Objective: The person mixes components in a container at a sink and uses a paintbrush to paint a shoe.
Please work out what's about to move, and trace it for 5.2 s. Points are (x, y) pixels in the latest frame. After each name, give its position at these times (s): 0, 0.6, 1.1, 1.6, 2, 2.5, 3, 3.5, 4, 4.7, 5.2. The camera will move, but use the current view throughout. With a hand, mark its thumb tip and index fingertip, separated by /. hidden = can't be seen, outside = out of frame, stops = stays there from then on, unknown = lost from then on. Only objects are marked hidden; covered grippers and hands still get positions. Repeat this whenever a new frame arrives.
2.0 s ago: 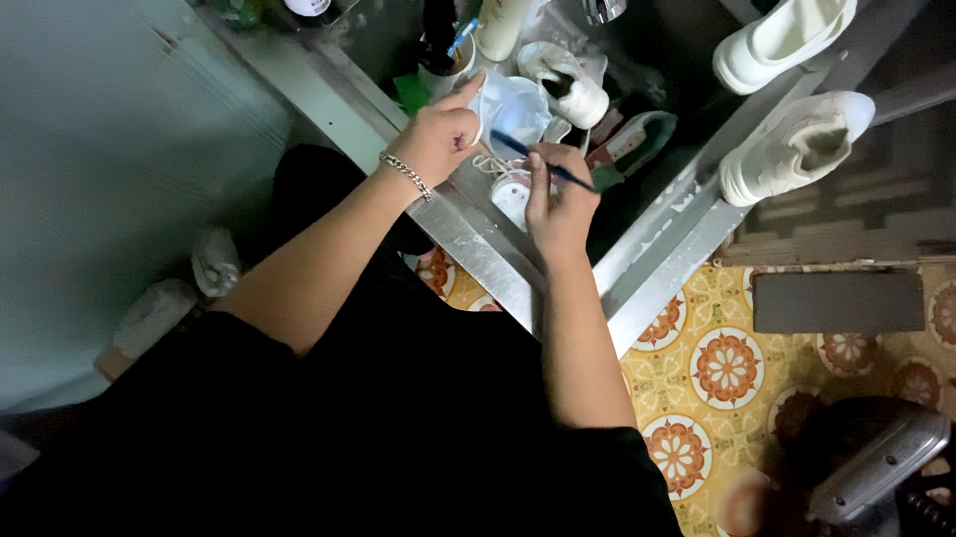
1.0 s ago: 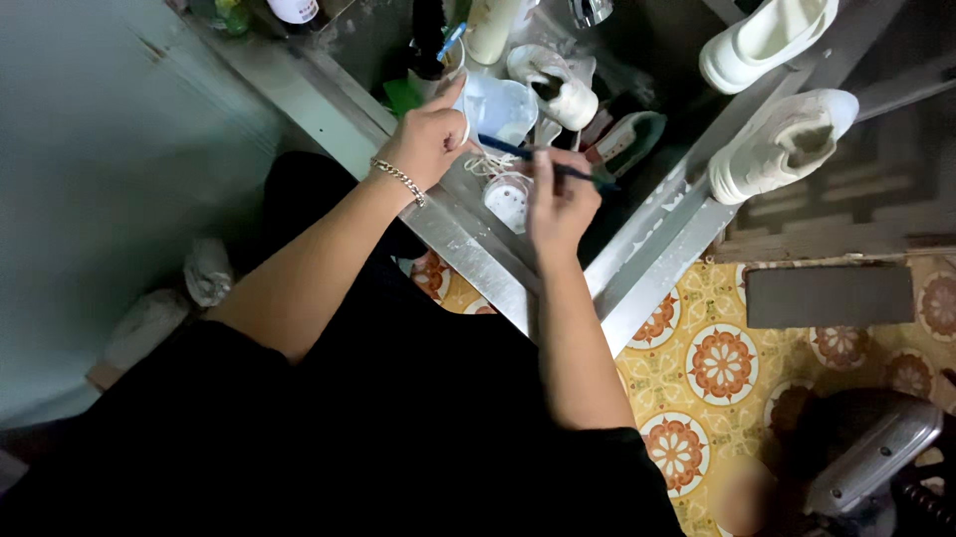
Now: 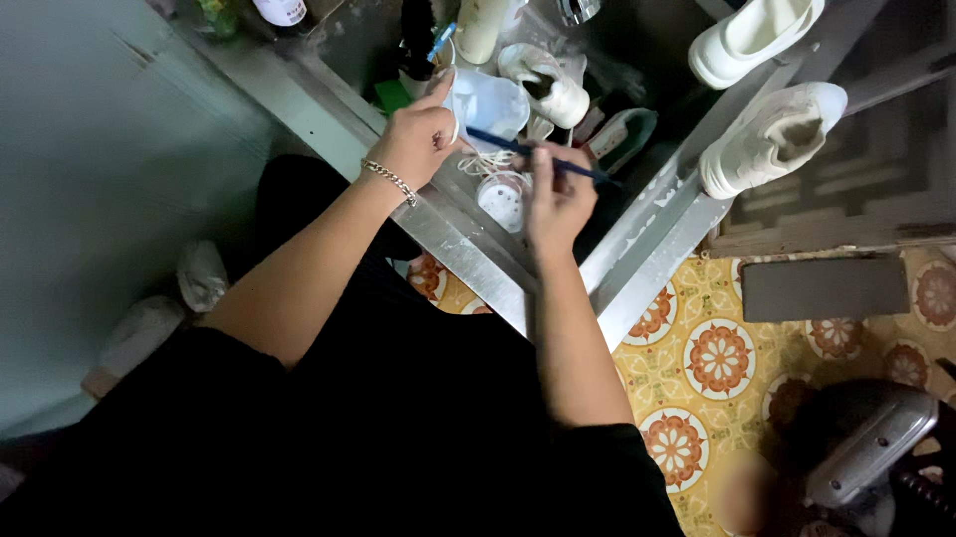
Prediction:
blue paintbrush: (535, 154) (526, 159) (547, 149) (558, 145) (597, 168) (565, 172) (571, 165) (575, 150) (578, 153) (674, 149) (587, 137)
clear plastic cup of pale blue mixture: (490, 110) (490, 113) (490, 113) (493, 119) (542, 153) (512, 188) stops
small white and pink sneaker: (545, 85) (545, 85) (545, 85) (545, 85) (545, 85) (545, 85) (545, 85) (545, 85) (554, 77) (539, 44) (450, 82)
left hand: (461, 144)/(428, 144) (458, 145)/(429, 144) (460, 144)/(430, 148) (470, 154)/(437, 151) (467, 153)/(477, 154) (467, 151)/(468, 149) (465, 150)/(465, 145) (468, 144)/(474, 125) (554, 111)/(545, 98) (531, 99)/(514, 54) (466, 150)/(447, 120)
right hand: (545, 154)/(540, 152) (533, 154)/(527, 154) (548, 151)/(540, 150) (532, 136)/(544, 125) (542, 175)/(553, 171) (521, 203)/(539, 204) (529, 203)/(555, 182) (578, 139)/(583, 161) (570, 150)/(566, 149) (682, 139)/(672, 134) (635, 134)/(630, 131)

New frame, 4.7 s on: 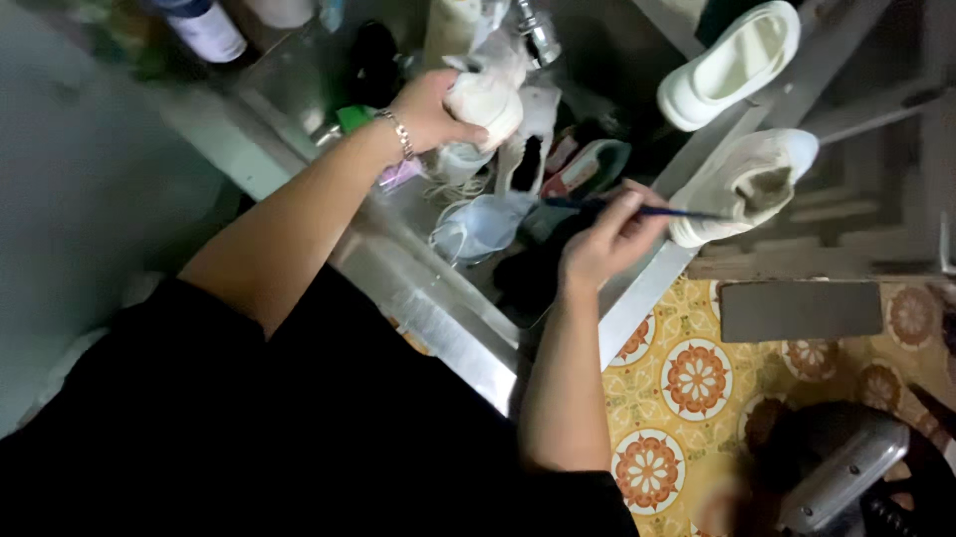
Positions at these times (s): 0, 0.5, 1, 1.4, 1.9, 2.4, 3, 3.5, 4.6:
blue paintbrush: (627, 209) (538, 191) (531, 185) (534, 184) (527, 182) (516, 183) (589, 201) (510, 206) (553, 180)
small white and pink sneaker: (490, 90) (385, 138) (389, 150) (390, 151) (392, 154) (393, 146) (389, 152) (417, 156) (414, 162)
left hand: (485, 141)/(470, 92) (411, 201)/(391, 168) (404, 202)/(386, 164) (407, 201)/(391, 160) (409, 200)/(384, 167) (404, 202)/(387, 164) (398, 208)/(380, 177) (409, 230)/(390, 192) (408, 227)/(384, 196)
right hand: (635, 200)/(625, 193) (586, 192)/(582, 187) (562, 183)/(557, 183) (563, 184)/(563, 183) (548, 191)/(557, 201) (549, 193)/(555, 206) (602, 200)/(607, 205) (507, 199)/(517, 199) (582, 198)/(589, 197)

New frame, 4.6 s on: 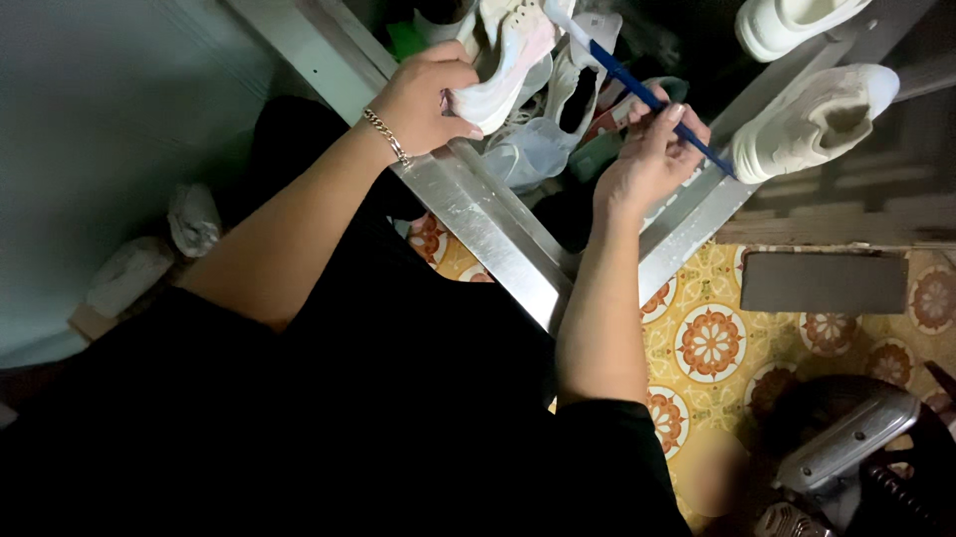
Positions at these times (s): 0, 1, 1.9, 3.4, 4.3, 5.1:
blue paintbrush: (642, 94) (644, 104) (659, 107) (687, 120) (660, 107) (668, 131)
small white and pink sneaker: (508, 60) (508, 52) (511, 50) (508, 12) (518, 29) (505, 30)
left hand: (481, 141)/(462, 103) (478, 139)/(455, 107) (478, 137)/(458, 105) (452, 59)/(487, 54) (462, 66)/(504, 71) (475, 73)/(494, 66)
right hand: (672, 113)/(677, 115) (663, 114)/(670, 121) (678, 118)/(678, 125) (723, 150)/(718, 151) (682, 122)/(687, 140) (698, 130)/(696, 144)

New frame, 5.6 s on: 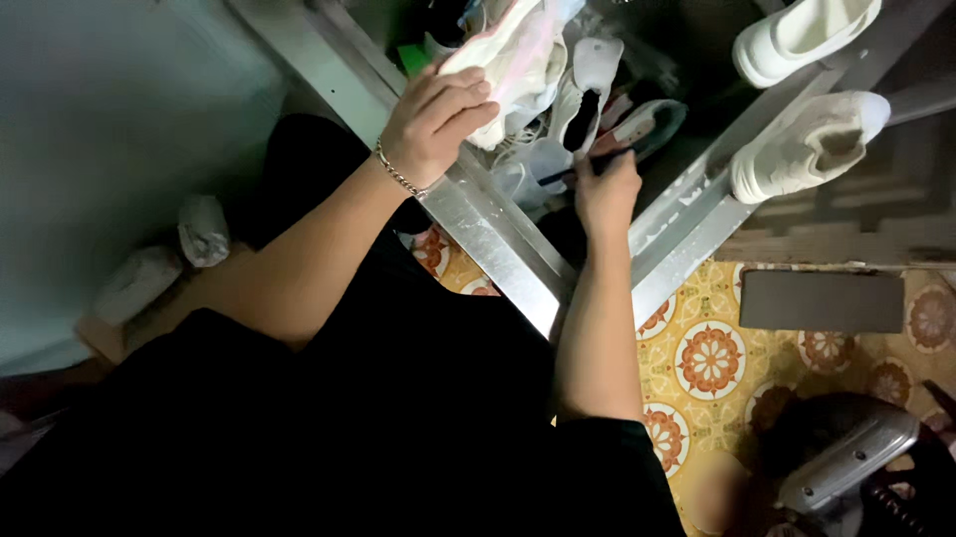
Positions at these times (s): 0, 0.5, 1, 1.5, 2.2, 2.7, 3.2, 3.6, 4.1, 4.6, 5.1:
blue paintbrush: (586, 167) (678, 141) (634, 141) (597, 159) (594, 151) (587, 152) (638, 158) (587, 162) (657, 161) (621, 141) (632, 142)
small white and pink sneaker: (515, 63) (506, 62) (503, 65) (497, 75) (494, 73) (469, 63) (449, 79) (448, 93) (463, 91) (501, 86) (506, 86)
left hand: (493, 106)/(496, 108) (445, 107)/(479, 97) (457, 119)/(483, 83) (471, 123)/(476, 72) (471, 115)/(482, 75) (476, 107)/(439, 19) (456, 126)/(402, 40) (440, 151)/(405, 98) (446, 152)/(434, 81) (455, 119)/(468, 126) (465, 121)/(470, 132)
right hand: (580, 154)/(595, 157) (712, 162)/(719, 170) (660, 146)/(671, 161) (611, 160)/(630, 172) (609, 155)/(625, 171) (603, 158)/(621, 173) (653, 148)/(660, 154) (583, 152)/(602, 154) (680, 153)/(686, 165) (657, 151)/(669, 167) (652, 146)/(665, 161)

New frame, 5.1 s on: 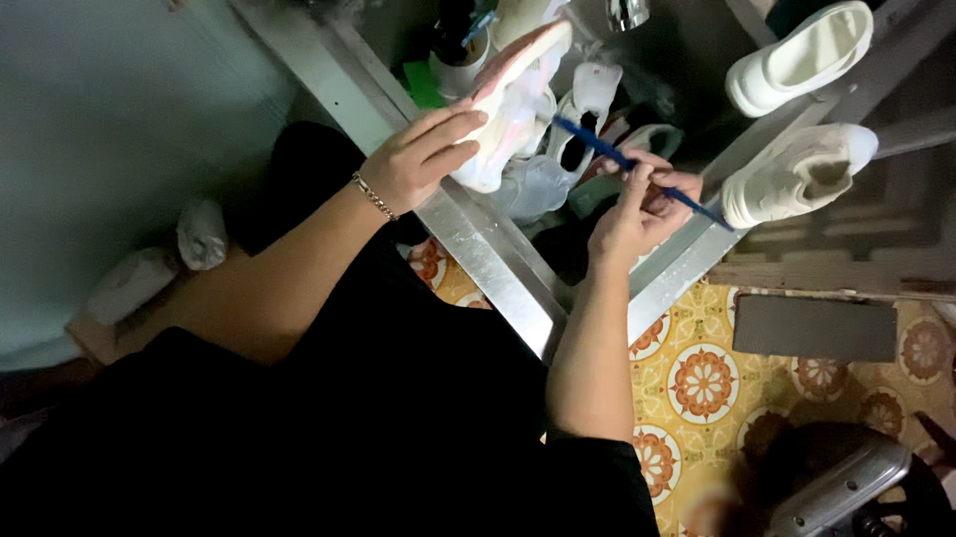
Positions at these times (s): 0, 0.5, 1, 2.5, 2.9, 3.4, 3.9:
small white and pink sneaker: (508, 104) (505, 99) (506, 98) outside outside outside outside
left hand: (467, 136)/(471, 147) (458, 133)/(469, 139) (451, 132)/(470, 138) outside outside outside outside
right hand: (647, 167)/(659, 182) (658, 172)/(667, 187) (668, 161)/(673, 178) (637, 140)/(652, 154) (640, 143)/(648, 150) (633, 150)/(637, 158) (627, 150)/(630, 158)

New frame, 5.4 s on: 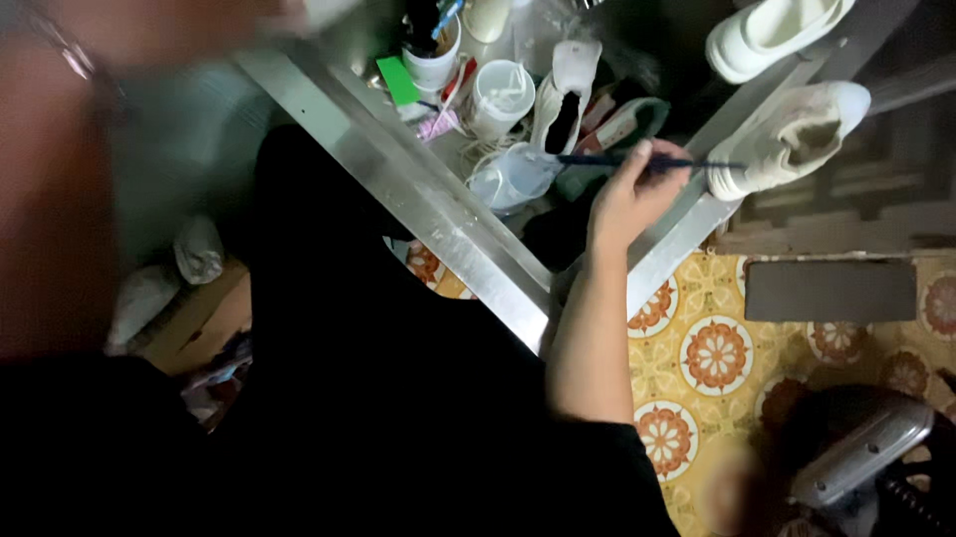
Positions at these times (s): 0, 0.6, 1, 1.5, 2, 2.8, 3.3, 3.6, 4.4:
blue paintbrush: (635, 161) (562, 165) (617, 166) (582, 133) (554, 115) (557, 123) (534, 123) (549, 123) (594, 158)
large white running shoe: (321, 12) (464, 79) (463, 76) (454, 74) (456, 71) (455, 69) (450, 66) (447, 63) (433, 68)
left hand: (298, 62)/outside (407, 134)/(405, 100) (410, 135)/(407, 106) (410, 116)/(401, 68) (413, 114)/(401, 69) (414, 111)/(400, 55) (412, 102)/(390, 46) (410, 102)/(389, 50) (418, 109)/(380, 45)
right hand: (645, 146)/(652, 148) (555, 154)/(568, 157) (638, 152)/(643, 159) (626, 156)/(620, 159) (570, 130)/(586, 138) (573, 133)/(585, 149) (557, 141)/(574, 152) (564, 134)/(586, 147) (607, 146)/(621, 147)

